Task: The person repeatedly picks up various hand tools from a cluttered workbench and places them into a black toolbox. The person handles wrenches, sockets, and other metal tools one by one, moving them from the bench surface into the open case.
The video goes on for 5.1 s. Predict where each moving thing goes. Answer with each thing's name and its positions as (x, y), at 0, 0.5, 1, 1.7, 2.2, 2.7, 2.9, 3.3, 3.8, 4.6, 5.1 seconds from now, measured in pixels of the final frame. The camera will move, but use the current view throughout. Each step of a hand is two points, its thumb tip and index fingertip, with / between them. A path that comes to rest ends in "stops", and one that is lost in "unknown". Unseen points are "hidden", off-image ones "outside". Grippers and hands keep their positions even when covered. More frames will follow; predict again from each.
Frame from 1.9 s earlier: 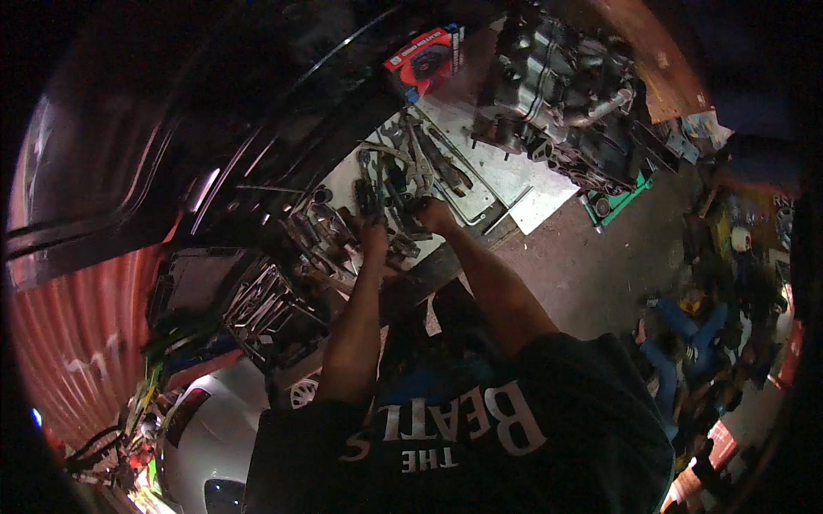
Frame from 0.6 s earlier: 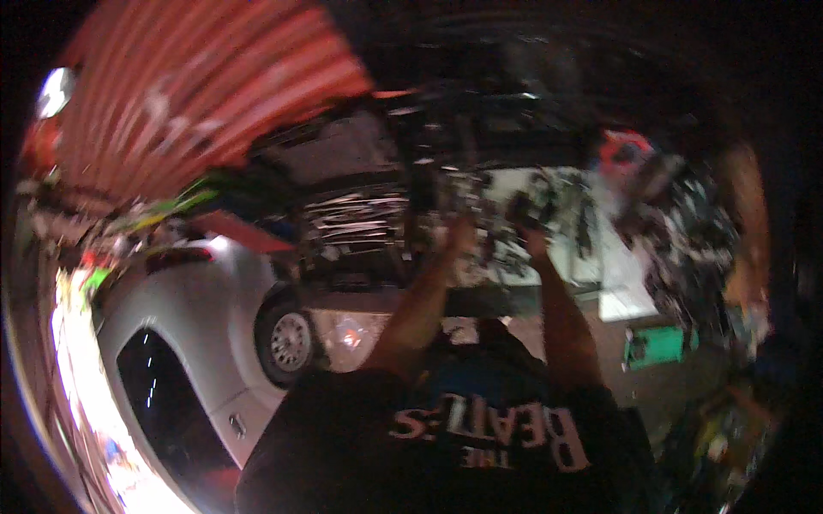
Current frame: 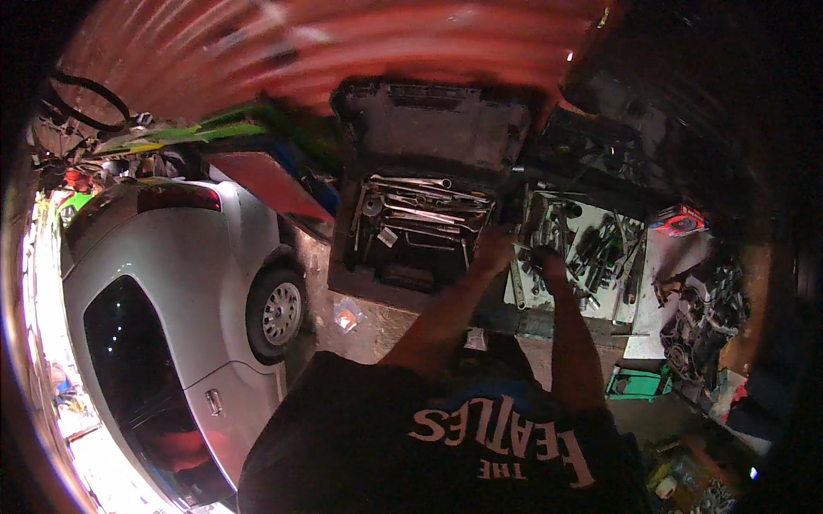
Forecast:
left hand: (506, 245)/(514, 238) (422, 243)/(422, 244) (420, 238)/(422, 230) (442, 227)/(441, 223) (497, 255)/(502, 229) (520, 290)/(521, 262) (536, 298)/(530, 266) (553, 285)/(540, 261) (551, 287)/(538, 273) (546, 282)/(530, 263) (548, 289)/(532, 269)
right hand: (535, 260)/(533, 251) (499, 251)/(500, 248) (529, 305)/(535, 296) (525, 289)/(528, 280) (556, 287)/(555, 286) (598, 283)/(596, 283) (592, 268)/(593, 265) (579, 246)/(580, 241) (604, 248)/(609, 252) (596, 236)/(595, 234) (595, 232)/(598, 232)

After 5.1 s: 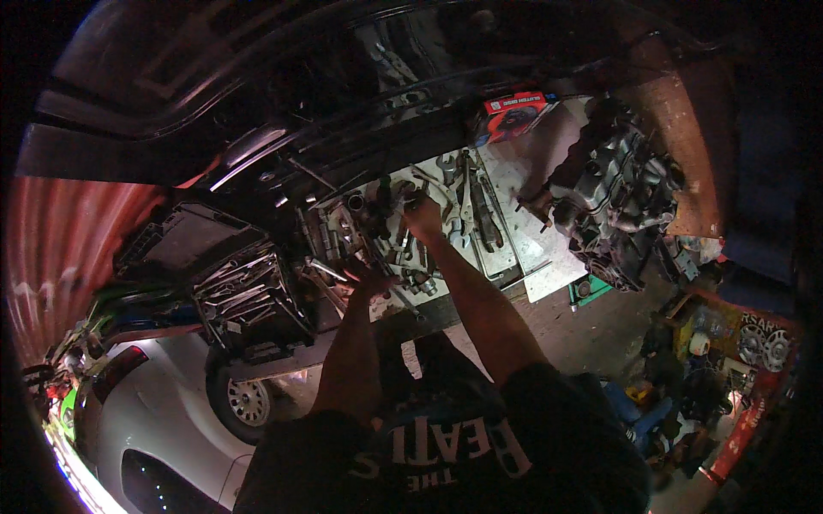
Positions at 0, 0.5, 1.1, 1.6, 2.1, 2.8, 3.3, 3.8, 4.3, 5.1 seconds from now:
large open-end wrench: (450, 184) (450, 184) (454, 178) (459, 172) (469, 163) (424, 174) stops
left hand: (400, 281)/(378, 266) (401, 279)/(386, 271) (399, 285)/(387, 281) (401, 278)/(387, 273) (400, 286)/(391, 270) (399, 277)/(391, 280) (374, 241)/(365, 238) (410, 210)/(404, 198) (352, 226)/(349, 215) (250, 281)/(247, 281)
right hand: (402, 203)/(412, 196) (453, 200)/(467, 184) (427, 190)/(461, 156) (443, 175)/(461, 165) (463, 152)/(468, 168) (424, 200)/(430, 192) (427, 199)/(429, 200) (435, 242)/(422, 230) (432, 250)/(423, 246) (321, 268)/(319, 264)

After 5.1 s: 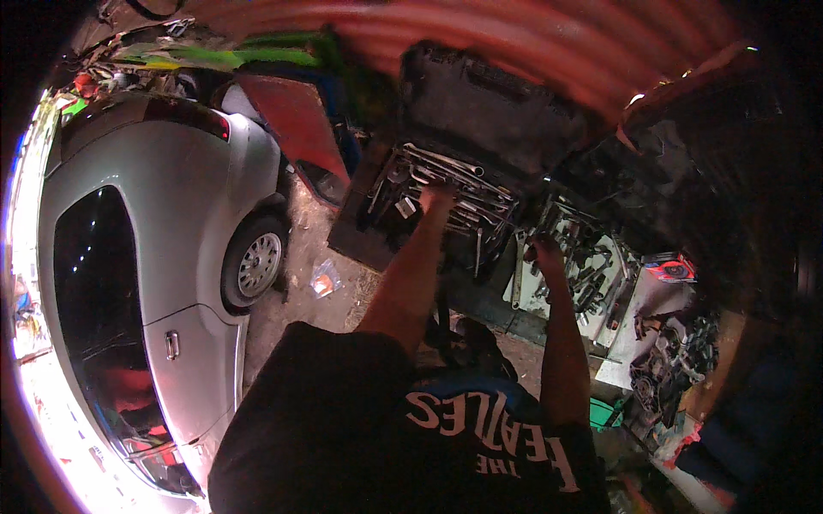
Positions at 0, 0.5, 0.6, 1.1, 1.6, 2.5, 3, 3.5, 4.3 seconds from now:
metal pliers: hidden hidden hidden hidden hidden (619, 281) (619, 281) (615, 284) (597, 279)
left hand: (453, 192)/(445, 188) (421, 186)/(411, 188) (426, 185)/(413, 184) (442, 196)/(435, 193) (480, 206)/(471, 204) (555, 289)/(557, 279) (560, 259)/(559, 248) (585, 295)/(583, 287) (562, 278)/(559, 275)
right hand: (535, 247)/(534, 243) (575, 339)/(569, 339) (570, 353)/(566, 352) (547, 339)/(550, 336) (546, 319)/(545, 319) (588, 328)/(584, 328) (592, 336)/(588, 336) (587, 340)/(583, 340) (583, 342)/(578, 342)

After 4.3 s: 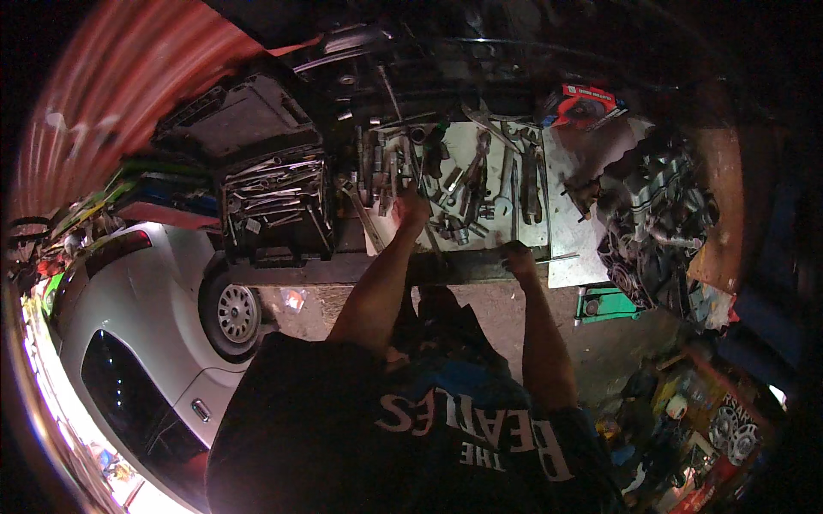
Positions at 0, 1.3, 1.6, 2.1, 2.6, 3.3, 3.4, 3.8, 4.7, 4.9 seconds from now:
long steel extension bar: (410, 167) (421, 192) (379, 202) (320, 227) (349, 189) (345, 199) (353, 198) (342, 189) hidden hidden
left hand: (423, 195)/(420, 192) (383, 182)/(377, 175) (350, 195)/(343, 189) (312, 210)/(311, 205) (350, 215)/(350, 212) (343, 224)/(343, 228) (345, 220)/(344, 224) (335, 220)/(334, 220) (378, 229)/(381, 204) (394, 240)/(395, 212)
right hand: (503, 245)/(502, 246) (453, 214)/(446, 201) (424, 205)/(417, 208) (319, 242)/(323, 239) (341, 228)/(351, 222) (389, 259)/(393, 250) (386, 261)/(388, 254) (391, 259)/(392, 254) (453, 241)/(456, 236) (462, 235)/(468, 234)

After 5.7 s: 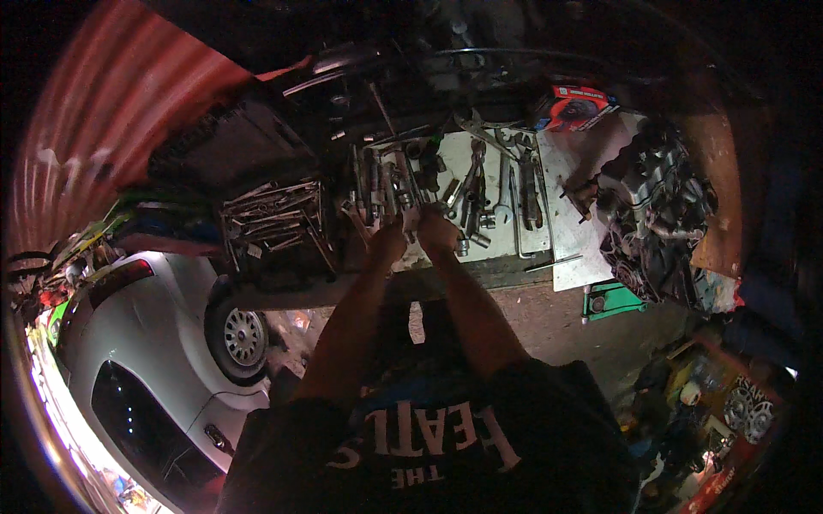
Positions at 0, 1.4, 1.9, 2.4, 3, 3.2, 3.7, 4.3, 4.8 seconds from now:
long dark ratchet handle: (410, 184) (404, 189) (418, 186) (412, 184) (412, 192) (413, 196) (390, 213) (381, 243) (307, 238)
left hand: (396, 242)/(397, 218) (400, 239)/(401, 214) (404, 241)/(407, 218) (404, 232)/(401, 208) (403, 229)/(394, 201) (389, 225)/(385, 200) (353, 192)/(348, 174) (349, 202)/(351, 197) (295, 221)/(294, 213)
right hand: (420, 222)/(428, 220) (406, 220)/(424, 204) (416, 224)/(433, 211) (424, 211)/(429, 211) (423, 214)/(426, 212) (420, 225)/(422, 214) (400, 234)/(401, 243) (401, 258)/(412, 252) (360, 239)/(366, 231)

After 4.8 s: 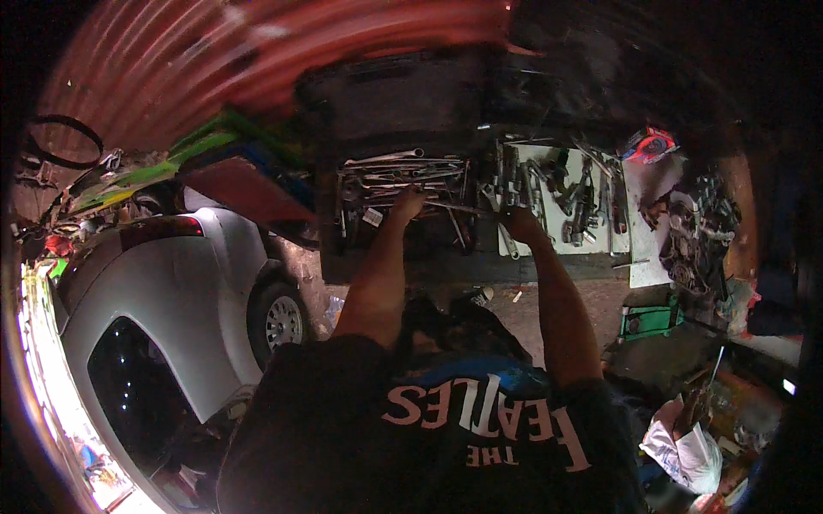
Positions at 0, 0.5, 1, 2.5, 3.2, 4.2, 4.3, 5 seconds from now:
large open-end wrench: (596, 155) (596, 155) (596, 155) (596, 155) (596, 155) (615, 150) (619, 144) (596, 165)
long dark ratchet handle: (455, 207) (399, 199) (413, 212) hidden hidden hidden hidden hidden
left hand: (428, 194)/(422, 188) (365, 204)/(361, 198) (370, 217)/(368, 217) (499, 217)/(502, 204) (516, 226)/(510, 200) (526, 229)/(516, 208) (526, 228)/(517, 209) (533, 224)/(522, 209)
right hand: (498, 219)/(501, 214) (442, 206)/(442, 200) (448, 228)/(447, 221) (563, 233)/(565, 237) (601, 198)/(604, 187) (613, 149)/(613, 138) (613, 144)/(612, 134) (609, 176)/(611, 168)

